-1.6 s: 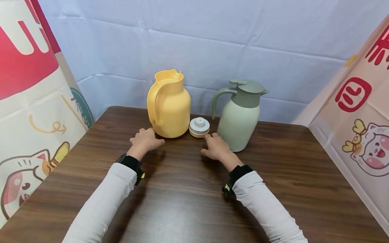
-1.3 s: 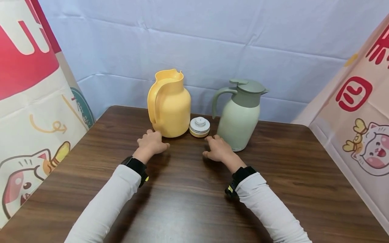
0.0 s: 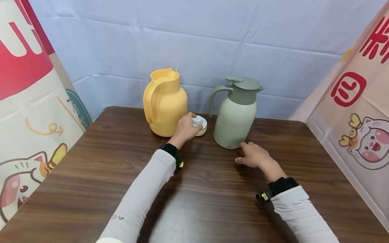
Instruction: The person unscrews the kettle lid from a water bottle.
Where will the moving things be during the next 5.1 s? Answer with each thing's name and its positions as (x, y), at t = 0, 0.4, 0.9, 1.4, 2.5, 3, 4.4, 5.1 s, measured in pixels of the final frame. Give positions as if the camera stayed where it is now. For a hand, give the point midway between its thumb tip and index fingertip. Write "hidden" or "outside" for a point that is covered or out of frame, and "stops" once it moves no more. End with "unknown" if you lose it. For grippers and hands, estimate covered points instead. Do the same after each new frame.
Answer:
green thermos kettle: (235, 119) (235, 119) (235, 119) (232, 121) (231, 129) (228, 136) (212, 155) (210, 157)
green kettle lid with white stopper: (246, 84) (246, 84) (246, 84) (246, 84) (242, 92) (238, 98) (219, 116) (216, 117)
left hand: (203, 121) (211, 105) (220, 100) (221, 104) (217, 115) (212, 121) (189, 139) (187, 141)
right hand: (242, 152) (248, 151) (254, 149) (254, 150) (249, 151) (251, 154) (235, 167) (233, 166)

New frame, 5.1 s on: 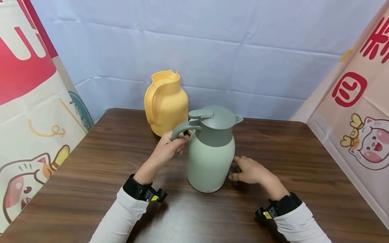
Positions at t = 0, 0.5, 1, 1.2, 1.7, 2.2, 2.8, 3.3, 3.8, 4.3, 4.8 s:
right hand: (234, 167) (238, 163) (245, 133) (244, 122) (222, 110) (210, 116) (213, 124) (214, 130) (206, 130) (219, 136) (233, 133)

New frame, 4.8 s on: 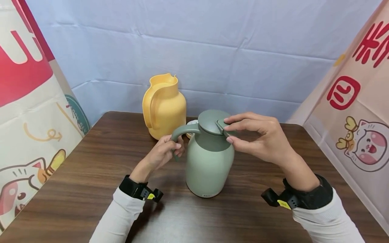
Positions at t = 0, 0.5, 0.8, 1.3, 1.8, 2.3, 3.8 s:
right hand: (232, 136) (241, 132) (244, 129) (242, 111) (230, 103) (217, 106) (199, 110)

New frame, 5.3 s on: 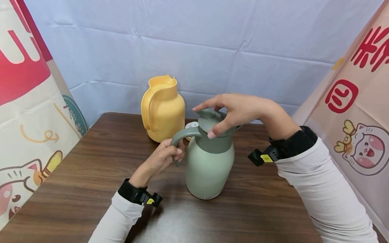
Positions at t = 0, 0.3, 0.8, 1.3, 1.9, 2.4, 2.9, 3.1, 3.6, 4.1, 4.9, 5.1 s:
green kettle lid with white stopper: (216, 123) (215, 124) (215, 124) (216, 125) (216, 126) (216, 126) (216, 125) (217, 126) (217, 124) (217, 124) (218, 120) (224, 115)
right hand: (206, 123) (211, 130) (213, 129) (217, 129) (223, 132) (222, 133) (213, 118) (210, 113) (215, 126) (209, 122) (215, 120) (220, 115)

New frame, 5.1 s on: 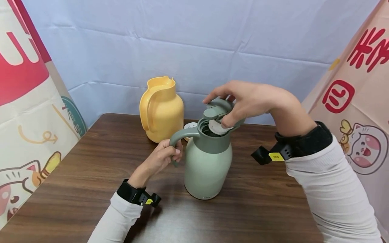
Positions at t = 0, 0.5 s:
green kettle lid with white stopper: (221, 115) (233, 111)
right hand: (217, 115) (230, 111)

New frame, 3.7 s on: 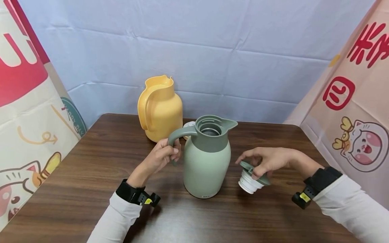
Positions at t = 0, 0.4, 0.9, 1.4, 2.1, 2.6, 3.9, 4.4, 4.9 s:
green kettle lid with white stopper: (252, 178) (246, 166) (254, 161) (252, 166) (241, 170) (240, 172) (240, 180) stops
right hand: (250, 170) (252, 164) (263, 165) (263, 173) (249, 174) (248, 175) (249, 184) (250, 187) (246, 184)

